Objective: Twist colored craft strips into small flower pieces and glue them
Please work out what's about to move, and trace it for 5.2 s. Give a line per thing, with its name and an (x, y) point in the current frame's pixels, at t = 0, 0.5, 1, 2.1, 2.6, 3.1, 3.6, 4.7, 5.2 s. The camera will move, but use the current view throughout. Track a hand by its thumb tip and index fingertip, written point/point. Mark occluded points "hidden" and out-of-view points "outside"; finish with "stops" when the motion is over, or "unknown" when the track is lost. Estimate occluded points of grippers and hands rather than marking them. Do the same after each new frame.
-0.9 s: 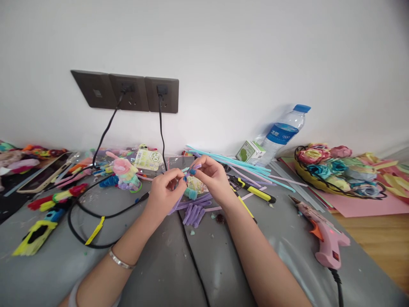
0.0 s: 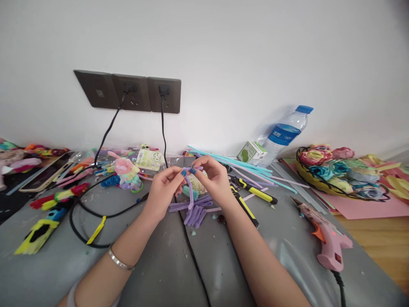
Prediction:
purple pipe cleaner strip: (188, 177) (188, 164) (191, 173) (193, 171) (193, 169) (187, 169) (185, 172) (197, 183) (195, 177)
left hand: (188, 172)/(188, 175) (185, 173)/(184, 168) (185, 177)/(189, 174) (181, 177)/(184, 184) (182, 174)/(185, 173) (186, 171)/(182, 170) (186, 170)/(180, 168) (199, 192)/(189, 192) (196, 183)/(194, 183)
right hand: (193, 169)/(194, 169) (191, 172)/(193, 167) (193, 180)/(196, 175) (197, 170)/(196, 170) (195, 167)/(197, 169) (191, 172)/(194, 173) (188, 177)/(191, 179) (199, 179)/(201, 176) (197, 169)/(199, 168)

